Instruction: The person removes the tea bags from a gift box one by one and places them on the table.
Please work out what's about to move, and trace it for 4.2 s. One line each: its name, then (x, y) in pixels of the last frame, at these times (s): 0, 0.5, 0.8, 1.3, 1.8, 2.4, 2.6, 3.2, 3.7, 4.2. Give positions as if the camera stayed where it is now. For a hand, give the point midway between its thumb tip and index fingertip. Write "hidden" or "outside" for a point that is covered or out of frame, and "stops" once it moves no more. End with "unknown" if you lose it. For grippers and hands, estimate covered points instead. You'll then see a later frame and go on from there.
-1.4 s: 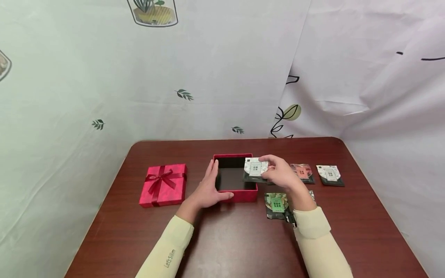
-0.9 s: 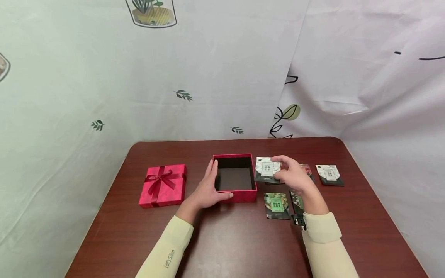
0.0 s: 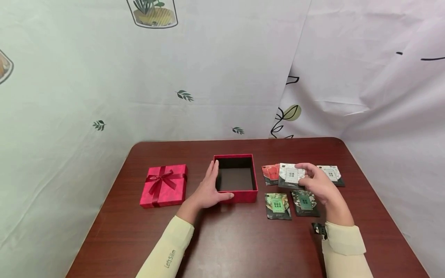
white and black tea bag: (291, 176) (304, 182) (311, 186) (320, 193) (327, 198) (334, 202) (333, 204) stops
right hand: (297, 174) (311, 182) (317, 186) (327, 192) (335, 196) (341, 199) (342, 201) (342, 206) (342, 208) (339, 199)

